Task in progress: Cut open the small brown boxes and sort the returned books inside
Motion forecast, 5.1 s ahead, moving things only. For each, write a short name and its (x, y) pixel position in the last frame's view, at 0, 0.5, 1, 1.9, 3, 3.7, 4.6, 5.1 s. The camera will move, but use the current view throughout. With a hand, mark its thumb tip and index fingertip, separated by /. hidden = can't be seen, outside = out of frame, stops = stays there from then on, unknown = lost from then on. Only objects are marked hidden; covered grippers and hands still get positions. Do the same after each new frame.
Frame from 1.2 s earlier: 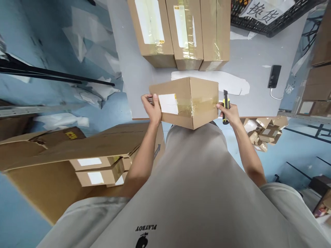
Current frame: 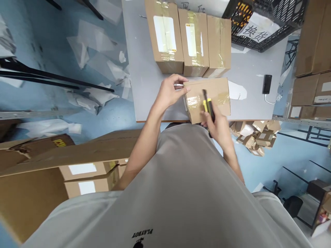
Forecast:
small brown cardboard box: (207, 99) (208, 99) (208, 101) (206, 100) (203, 96) (202, 96) (187, 101) (201, 100)
yellow and black utility knife: (208, 107) (192, 110) (208, 110) (233, 109) (227, 107) (226, 112) (219, 103) (234, 99)
left hand: (190, 89)/(186, 83) (192, 89)/(187, 84) (189, 90)/(186, 85) (188, 87)/(186, 78) (223, 96)/(225, 88) (223, 97)/(226, 88) (176, 85)/(163, 76) (172, 86)/(171, 92)
right hand: (207, 113)/(210, 97) (194, 118)/(194, 103) unknown

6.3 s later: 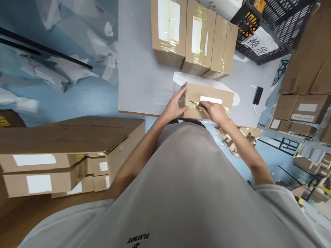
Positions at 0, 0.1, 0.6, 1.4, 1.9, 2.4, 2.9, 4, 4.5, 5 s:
small brown cardboard box: (207, 102) (207, 102) (207, 103) (205, 102) (205, 104) (204, 103) (203, 103) (209, 98) (213, 99) (213, 99)
yellow and black utility knife: (201, 105) (200, 105) (199, 104) (200, 103) (224, 106) (234, 108) (239, 108) (235, 99) (213, 107) (199, 105)
left hand: (192, 107)/(188, 88) (191, 108)/(189, 91) (190, 108)/(190, 93) (189, 107)/(187, 92) (194, 101)/(189, 88) (196, 98)/(190, 86) (194, 97)/(187, 85) (189, 82)/(190, 76) (201, 87)/(200, 78) (200, 87)/(201, 78)
right hand: (200, 107)/(199, 105) (199, 107)/(198, 105) (198, 106)/(198, 104) (206, 104)/(203, 103) (230, 105)/(223, 107) (237, 109)/(234, 109) (238, 109)/(237, 109) (229, 97)/(231, 99) (213, 111)/(214, 100) (199, 112)/(200, 101)

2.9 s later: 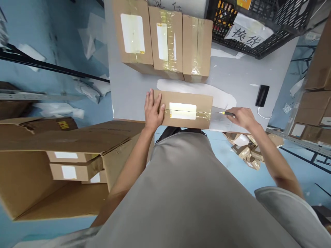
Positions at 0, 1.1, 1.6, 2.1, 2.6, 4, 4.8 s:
small brown cardboard box: (184, 110) (188, 104) (185, 106) (184, 106) (183, 110) (179, 108) (176, 107)
yellow and black utility knife: (228, 114) (210, 105) (172, 117) (158, 116) (160, 124) (211, 119) (204, 120)
left hand: (166, 106)/(161, 92) (152, 91)/(161, 84) (164, 95)/(164, 85) (163, 95)/(164, 85) (163, 99)/(165, 90) (146, 91)/(154, 88) (202, 111)/(204, 101)
right hand: (226, 115)/(226, 115) (200, 104)/(207, 105) (167, 123)/(173, 110) (154, 124)/(160, 110) (154, 132)/(163, 121) (206, 120)/(206, 121) (203, 124)/(205, 112)

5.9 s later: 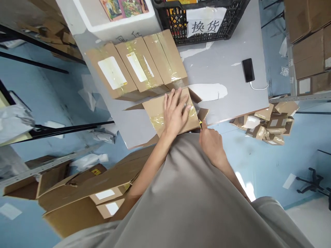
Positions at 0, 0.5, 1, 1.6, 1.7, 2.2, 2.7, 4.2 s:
small brown cardboard box: (170, 113) (172, 113) (172, 113) (195, 102) (199, 100) (190, 106) (161, 112) (148, 119)
yellow and black utility knife: (201, 125) (225, 100) (225, 104) stops
left hand: (190, 106)/(189, 96) (153, 115)/(146, 105) (122, 136)/(135, 130) (157, 110)/(167, 111) (165, 108)/(175, 109) (165, 109)/(172, 111) (149, 121)/(139, 114) (148, 123)/(153, 122)
right hand: (204, 132)/(202, 120) (224, 105)/(229, 98) (199, 103)/(209, 87) (223, 88)/(225, 84) (230, 85)/(231, 85) (225, 89)/(225, 88) (190, 99)/(191, 97) (176, 110)/(173, 109)

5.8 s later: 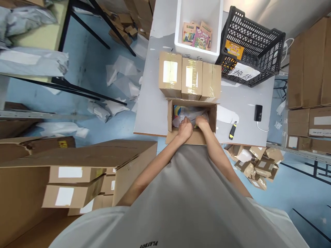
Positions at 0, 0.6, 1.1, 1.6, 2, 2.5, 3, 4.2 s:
blue children's book: (180, 112) (185, 120) (186, 122) (188, 125) (181, 129) (254, 160) hidden (280, 125)
white foam wrapping sheet: (190, 116) (186, 116) (187, 117) (186, 115) (188, 105) (199, 104) (186, 108) (194, 115)
left hand: (190, 127)/(189, 119) (192, 128)/(190, 121) (192, 129)/(191, 121) (189, 126)/(189, 117) (186, 124)/(188, 113) (187, 121)/(186, 117) (191, 121)/(188, 119) (222, 111)/(216, 107)
right hand: (194, 124)/(196, 123) (195, 123)/(199, 122) (196, 122)/(200, 120) (194, 118)/(193, 120) (196, 115)/(197, 121) (246, 130)/(243, 140) (249, 127)/(242, 136) (236, 127)/(245, 118)

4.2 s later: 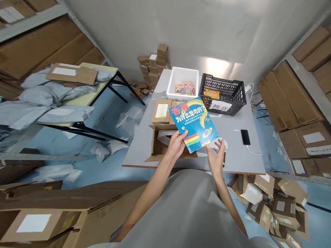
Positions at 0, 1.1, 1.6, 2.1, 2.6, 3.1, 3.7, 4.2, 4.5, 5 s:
blue children's book: (194, 124) (209, 135) (196, 130) (198, 134) (196, 132) (204, 136) (199, 136) (202, 130) (199, 138) (201, 143)
left hand: (189, 130)/(188, 129) (194, 142)/(196, 140) (198, 140)/(197, 137) (185, 136)/(187, 135) (191, 141)/(189, 140) (199, 146)/(195, 133) (183, 140)/(185, 137) (205, 154)/(204, 145) (181, 136)/(178, 125) (183, 140)/(180, 137)
right hand: (208, 145)/(220, 137) (217, 139)/(215, 138) (200, 142)/(202, 131) (214, 141)/(208, 136) (210, 136)/(208, 130) (208, 140)/(204, 141) (208, 140)/(205, 139) (200, 142)/(198, 141) (210, 141)/(206, 138) (210, 143)/(209, 139)

